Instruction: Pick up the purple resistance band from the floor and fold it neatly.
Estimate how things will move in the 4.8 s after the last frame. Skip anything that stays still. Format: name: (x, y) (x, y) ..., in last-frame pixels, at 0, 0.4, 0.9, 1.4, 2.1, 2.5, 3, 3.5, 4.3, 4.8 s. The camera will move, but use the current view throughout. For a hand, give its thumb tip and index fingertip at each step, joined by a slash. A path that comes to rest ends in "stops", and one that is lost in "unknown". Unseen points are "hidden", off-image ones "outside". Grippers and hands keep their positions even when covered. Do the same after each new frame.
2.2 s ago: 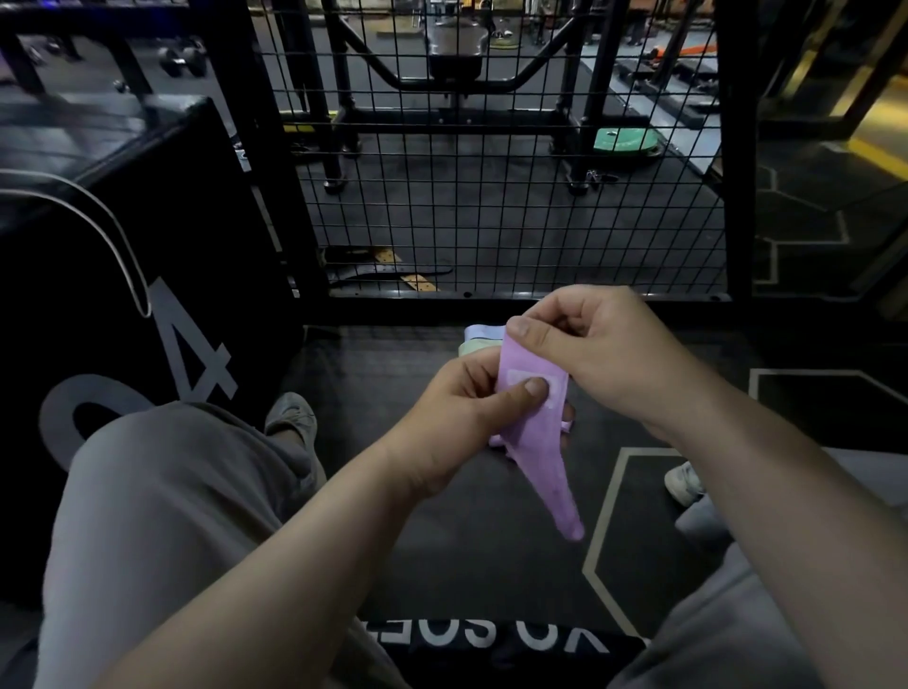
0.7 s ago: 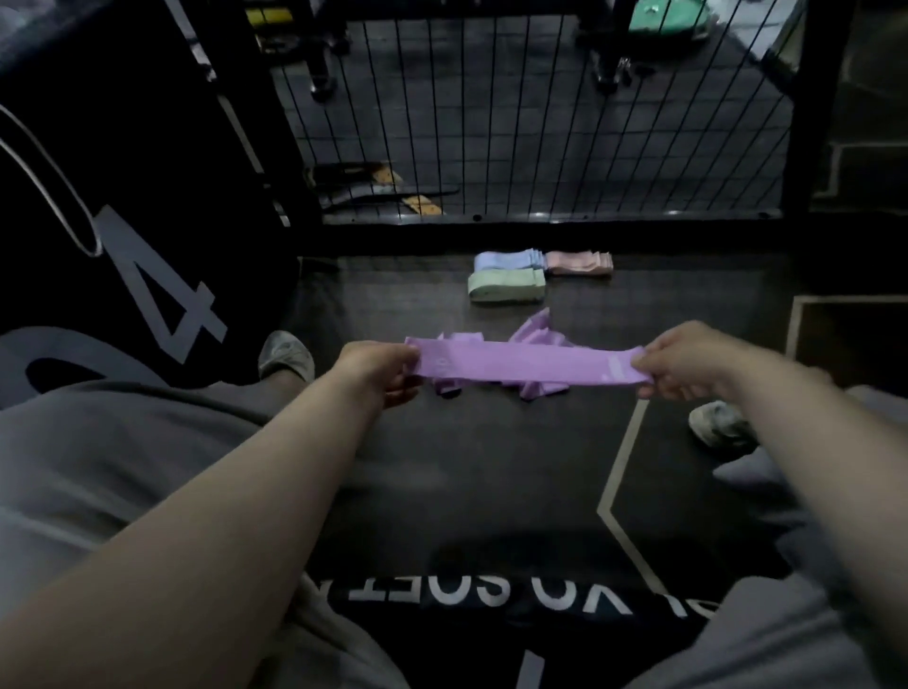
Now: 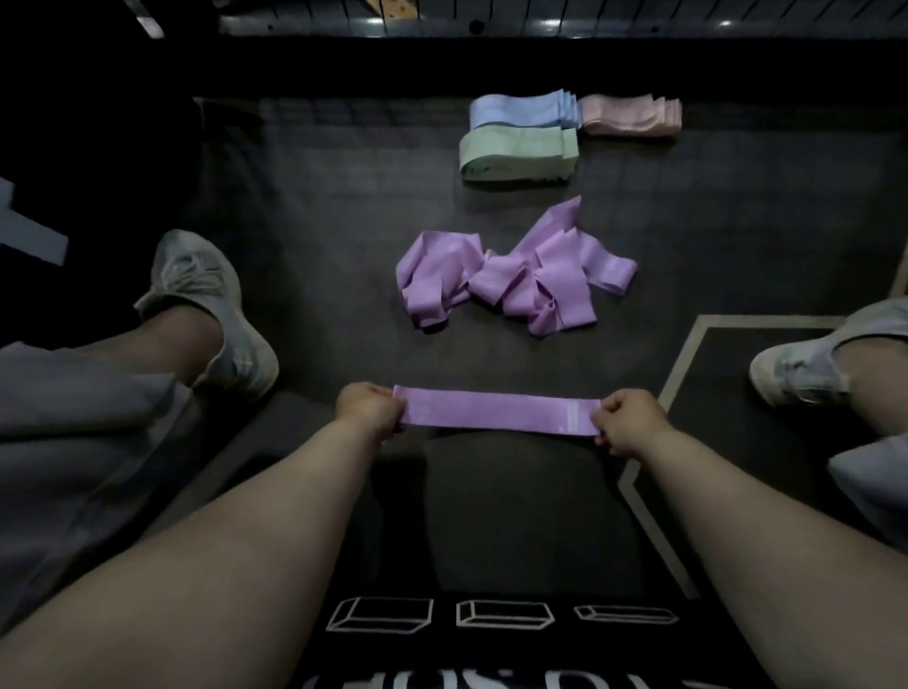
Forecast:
purple resistance band: (570, 277) (570, 277) (570, 277) (592, 276) (723, 171) (825, 282) hidden outside (542, 336) (509, 413)
left hand: (401, 403)/(404, 410) (402, 406)/(400, 413) (400, 394)/(378, 394) (466, 339)/(454, 325) (882, 156)/outside unknown
right hand: (598, 417)/(599, 422) (585, 398)/(613, 400) (590, 360)/(572, 334) (630, 259)/(627, 257) unknown

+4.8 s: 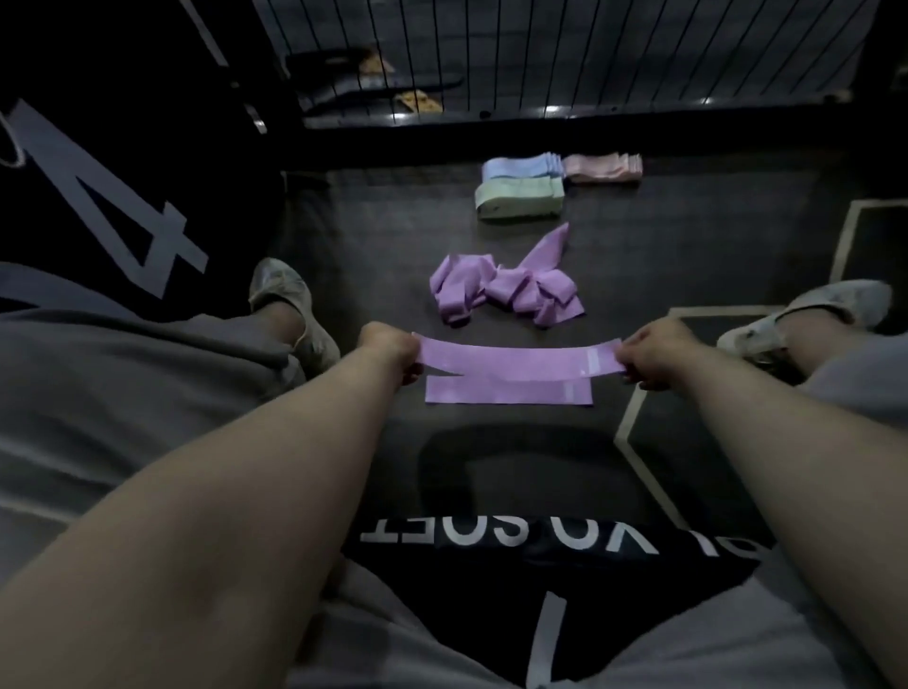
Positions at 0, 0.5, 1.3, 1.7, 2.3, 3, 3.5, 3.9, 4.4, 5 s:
purple resistance band: (518, 362) (510, 389) (508, 390) (508, 391) (503, 368) stops
purple resistance band: (468, 278) (468, 278) (468, 278) (468, 278) (468, 278) (466, 279) (470, 238) (524, 142) (567, 163) (572, 138)
left hand: (414, 339)/(413, 354) (423, 380)/(428, 387) (424, 379)/(425, 382) (427, 386)/(424, 381) (428, 362)/(423, 355) (451, 293)/(447, 289) (466, 185)/(461, 193) (540, 48)/(524, 63) (573, 143)/(577, 135) (590, 39)/(610, 42)
right hand: (623, 354)/(622, 361) (596, 389)/(594, 393) (591, 388)/(593, 390) (584, 385)/(591, 383) (580, 365)/(583, 362) (558, 348)/(573, 334) (564, 278)/(568, 276) (508, 138)/(513, 73) outside/(604, 1) outside

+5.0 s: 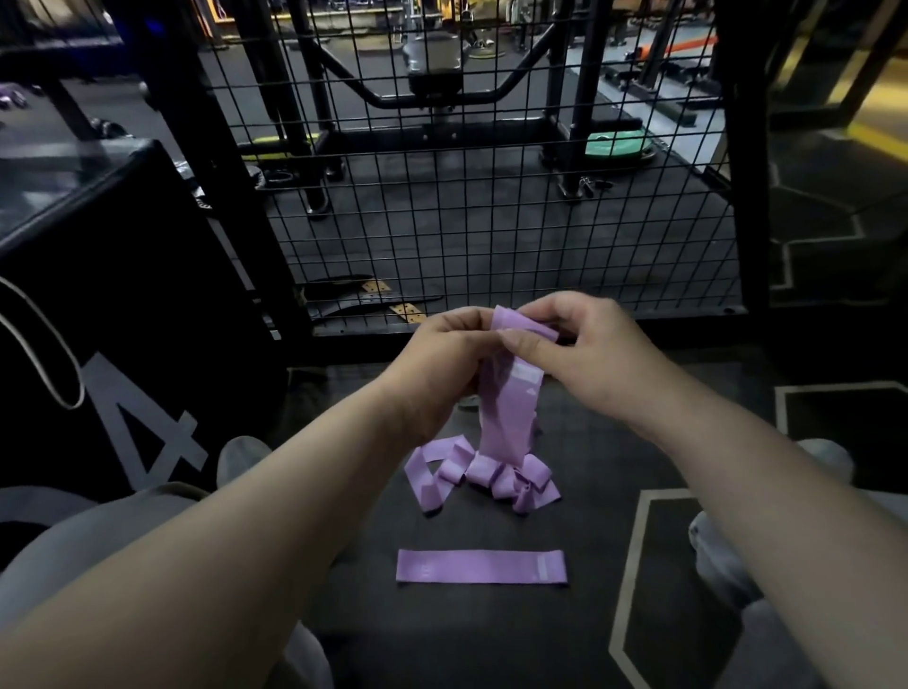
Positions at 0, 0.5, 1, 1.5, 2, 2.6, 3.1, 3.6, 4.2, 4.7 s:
purple resistance band: (511, 386) (503, 404) (543, 408) (501, 396) (525, 380) (545, 362) (577, 334) (469, 395) (479, 506) (476, 563)
left hand: (508, 343)/(523, 341) (480, 362)/(492, 360) (493, 350)/(518, 334) (517, 344)/(517, 358) (530, 381)/(525, 389) (529, 420)/(524, 425) (476, 410)/(454, 419) (325, 404)/(313, 423) (386, 489)/(378, 503) (397, 552)/(396, 565)
right hand: (506, 330)/(511, 318) (537, 297)/(531, 309) (516, 311)/(506, 317) (529, 302)/(527, 318) (570, 261)/(566, 285) (639, 238)/(623, 251) (730, 227)/(713, 234) (627, 368)/(622, 367) (581, 510)/(587, 516) (558, 564)/(560, 565)

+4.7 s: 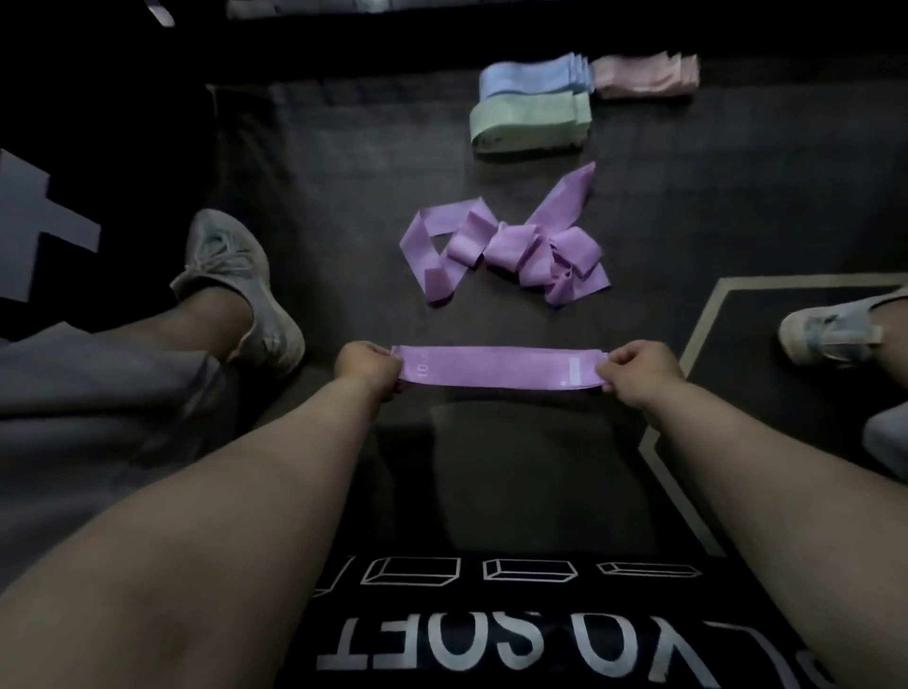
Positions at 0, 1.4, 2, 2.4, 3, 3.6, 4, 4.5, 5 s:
purple resistance band: (444, 244) (444, 244) (444, 244) (451, 216) (449, 233) (465, 110) hidden hidden hidden
left hand: (399, 351)/(399, 365) (416, 349)/(409, 353) (409, 344)/(390, 339) (475, 259)/(469, 247) (430, 199)/(428, 210) outside unknown
right hand: (602, 368)/(605, 371) (601, 363)/(605, 358) (596, 357)/(618, 358) (565, 292)/(570, 285) (526, 281)/(523, 272) outside/(429, 21) unknown

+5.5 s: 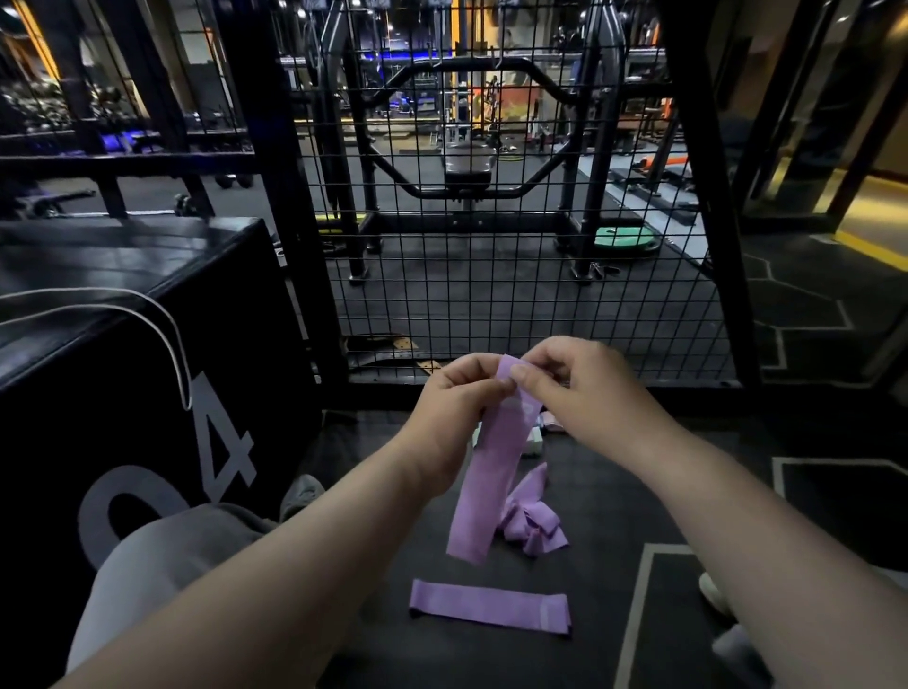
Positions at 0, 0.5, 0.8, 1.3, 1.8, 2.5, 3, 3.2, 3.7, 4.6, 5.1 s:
purple resistance band: (492, 457) (523, 439) (526, 452) (528, 439) (561, 409) (519, 494) (498, 569) (488, 587) (488, 600) stops
left hand: (511, 390)/(519, 379) (516, 379)/(517, 394) (533, 379)/(539, 391) (538, 420)/(546, 431) (495, 456)/(476, 463) (427, 481)/(426, 491) (416, 554)/(413, 557) (408, 574)/(405, 580) (414, 589)/(406, 588) (413, 588)/(398, 593) (454, 549)/(442, 541)
right hand: (516, 370)/(520, 379) (506, 370)/(514, 378) (515, 346)/(518, 362) (556, 320)/(561, 336) (678, 320)/(667, 335) (611, 487)/(609, 497) (573, 564)/(576, 577) (563, 583)/(566, 594) (558, 599)/(569, 598) (558, 610)/(576, 611) (505, 547)/(502, 546)

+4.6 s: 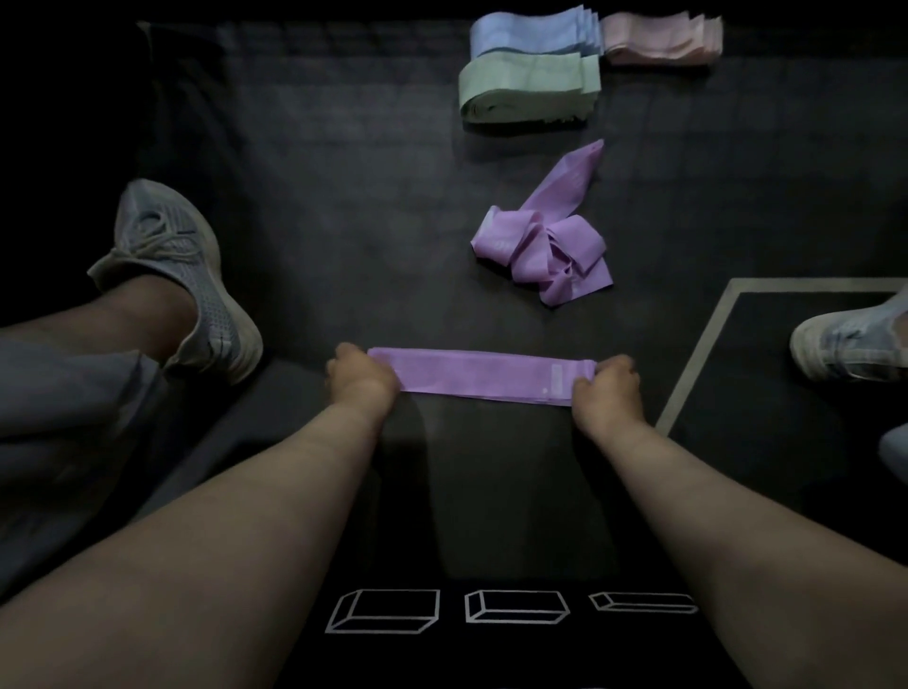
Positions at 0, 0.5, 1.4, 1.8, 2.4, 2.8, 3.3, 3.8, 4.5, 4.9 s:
purple resistance band: (550, 239) (550, 239) (669, 76) hidden hidden hidden hidden hidden hidden hidden
left hand: (373, 357)/(354, 357) (432, 306)/(412, 289) (496, 195)/(498, 145) unknown
right hand: (583, 376)/(606, 372) (515, 298)/(508, 292) outside unknown

